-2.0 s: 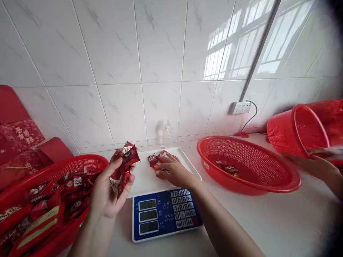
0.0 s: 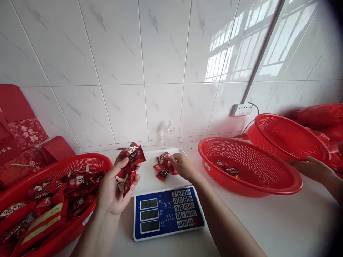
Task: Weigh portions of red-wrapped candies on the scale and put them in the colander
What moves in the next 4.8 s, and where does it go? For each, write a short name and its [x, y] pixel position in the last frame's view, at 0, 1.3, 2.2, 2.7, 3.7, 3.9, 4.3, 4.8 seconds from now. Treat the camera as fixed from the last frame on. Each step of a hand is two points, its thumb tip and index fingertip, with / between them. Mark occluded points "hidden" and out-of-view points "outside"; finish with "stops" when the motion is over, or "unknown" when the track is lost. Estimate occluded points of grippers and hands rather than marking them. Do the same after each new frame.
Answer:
red candy packet with white print: hidden hidden hidden [169, 159] [169, 159] [169, 159] [191, 152] [227, 176]
right hand: [167, 153]/[168, 167] [177, 153]/[175, 149] [172, 169]/[171, 162] [201, 150]/[196, 145] [172, 161]/[172, 157] [174, 161]/[172, 159] [195, 148]/[191, 146] [167, 170]/[159, 165]

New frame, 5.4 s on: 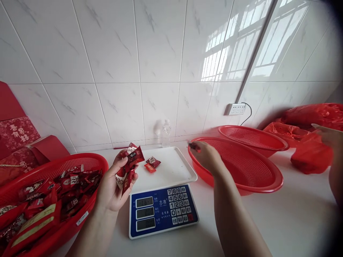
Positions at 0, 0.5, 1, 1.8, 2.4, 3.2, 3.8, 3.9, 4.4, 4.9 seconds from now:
bunch of red-wrapped candies: [128, 167] [128, 167] [129, 167] [130, 167] [128, 167] [137, 172] [137, 173] [137, 174] [140, 183] [148, 185]
dark red candy packet: [193, 146] [200, 159] stops
orange-red candy packet: [150, 168] [150, 168] [157, 171] [198, 147] hidden hidden hidden hidden hidden hidden
small red and white candy: [153, 162] [153, 162] [153, 162] [153, 162] [153, 170] hidden hidden hidden hidden hidden
small dark red candy: hidden hidden hidden hidden [136, 156] [148, 163] [159, 161] [159, 161] [156, 159] [159, 160]
left hand: [127, 159]/[125, 153] [128, 160]/[127, 154] [129, 160]/[126, 153] [129, 160]/[127, 153] [128, 160]/[125, 154] [143, 162]/[137, 155] [137, 157]/[139, 155] [138, 158]/[140, 155] [139, 157]/[148, 157] [152, 166]/[151, 157]
right hand: [192, 149]/[190, 145] [146, 173]/[145, 164] [158, 173]/[155, 174] [196, 146]/[193, 141] [156, 174]/[154, 170] [157, 164]/[154, 152] [164, 167]/[158, 162] [164, 166]/[159, 157] [161, 157]/[160, 156] [148, 171]/[152, 176]

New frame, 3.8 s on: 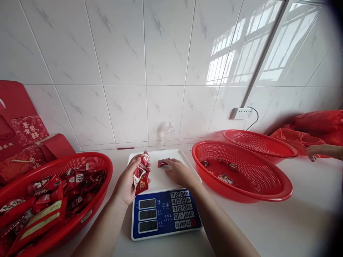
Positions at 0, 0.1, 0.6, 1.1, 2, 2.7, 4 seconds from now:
bunch of red-wrapped candies: [141, 174] [142, 175] [145, 184] [153, 186] hidden hidden hidden
red candy packet with gold print: hidden hidden hidden hidden [141, 192] [140, 183] [193, 143]
left hand: [142, 158]/[144, 156] [143, 159]/[145, 156] [145, 158]/[153, 159] [157, 167]/[156, 159] [153, 167]/[151, 167] [147, 160]/[144, 161] [49, 217]/[61, 205]
right hand: [168, 169]/[161, 164] [168, 168]/[163, 159] [166, 159]/[165, 158] [153, 172]/[157, 177] [170, 165]/[172, 166] [160, 170]/[155, 169] [184, 147]/[180, 138]

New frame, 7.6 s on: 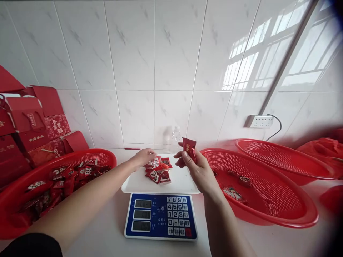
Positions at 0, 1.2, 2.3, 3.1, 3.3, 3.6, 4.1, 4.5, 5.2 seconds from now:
red candy packet with gold print: [189, 148] [174, 151] [166, 160] [179, 161] [179, 162] [184, 159] [161, 161] [174, 151] hidden
red candy with white label: hidden [142, 163] [152, 167] hidden hidden hidden hidden hidden hidden
small bunch of red candy packets: hidden hidden hidden hidden hidden hidden [148, 168] [138, 162] [148, 171]
left hand: [160, 156]/[157, 156] [146, 159]/[145, 154] [155, 169]/[156, 163] [146, 160]/[148, 157] [146, 160]/[149, 157] [147, 160]/[149, 158] [150, 160]/[157, 158] [139, 153]/[143, 157] [147, 158]/[153, 152]
right hand: [182, 150]/[177, 145] [170, 154]/[171, 156] [162, 162]/[158, 161] [179, 168]/[179, 165] [178, 168]/[178, 166] [184, 165]/[183, 163] [155, 165]/[156, 161] [171, 153]/[171, 153] [144, 176]/[147, 157]

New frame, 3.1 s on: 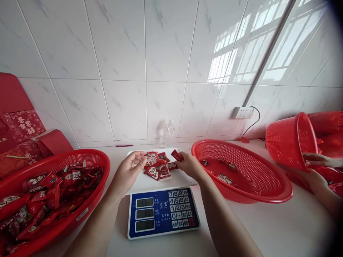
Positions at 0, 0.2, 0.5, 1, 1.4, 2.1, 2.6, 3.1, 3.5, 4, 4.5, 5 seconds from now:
red candy packet with gold print: [177, 156] [177, 156] [183, 153] [163, 158] [176, 146] hidden hidden hidden hidden hidden hidden hidden
small bunch of red candy packets: hidden hidden hidden [150, 166] [138, 161] [149, 169] [150, 169] [127, 161] [122, 162] [130, 165] [151, 180] [158, 172]
left hand: [146, 158]/[147, 154] [146, 158]/[148, 155] [148, 158]/[148, 155] [151, 158]/[157, 155] [139, 152]/[142, 155] [148, 157]/[152, 149] [160, 165]/[164, 159] [133, 149]/[133, 151] [132, 150]/[130, 156] [135, 150]/[141, 158] [144, 157]/[159, 163] [161, 169]/[166, 166]
right hand: [178, 162]/[177, 160] [176, 162]/[176, 160] [183, 159]/[181, 157] [158, 163]/[157, 158] [173, 149]/[172, 148] [146, 176]/[146, 154] [147, 179]/[145, 160] [158, 173]/[154, 153] [170, 164]/[167, 151] [165, 168]/[160, 155] [154, 169]/[158, 173] [161, 162]/[164, 166]

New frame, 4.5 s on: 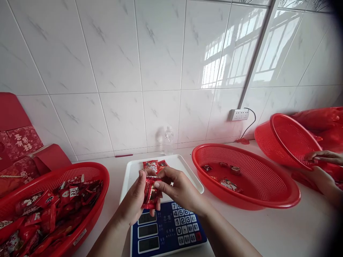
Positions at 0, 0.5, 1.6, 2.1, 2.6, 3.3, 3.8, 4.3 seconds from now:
small bunch of red candy packets: [152, 193] [158, 184] [156, 183] [156, 180] [153, 175] [154, 174] [156, 183] [154, 181]
left hand: [143, 169]/[159, 174] [161, 181]/[166, 177] [153, 172]/[162, 173] [162, 180]/[165, 176] [160, 176]/[160, 170] [159, 175]/[160, 169] [152, 171]/[162, 176] [153, 171]/[159, 170]
right hand: [154, 181]/[159, 185] [160, 173]/[164, 177] [160, 172]/[165, 178] [158, 174]/[161, 180] [160, 172]/[163, 178] [160, 168]/[166, 175] [159, 174]/[165, 179] [159, 174]/[166, 179]

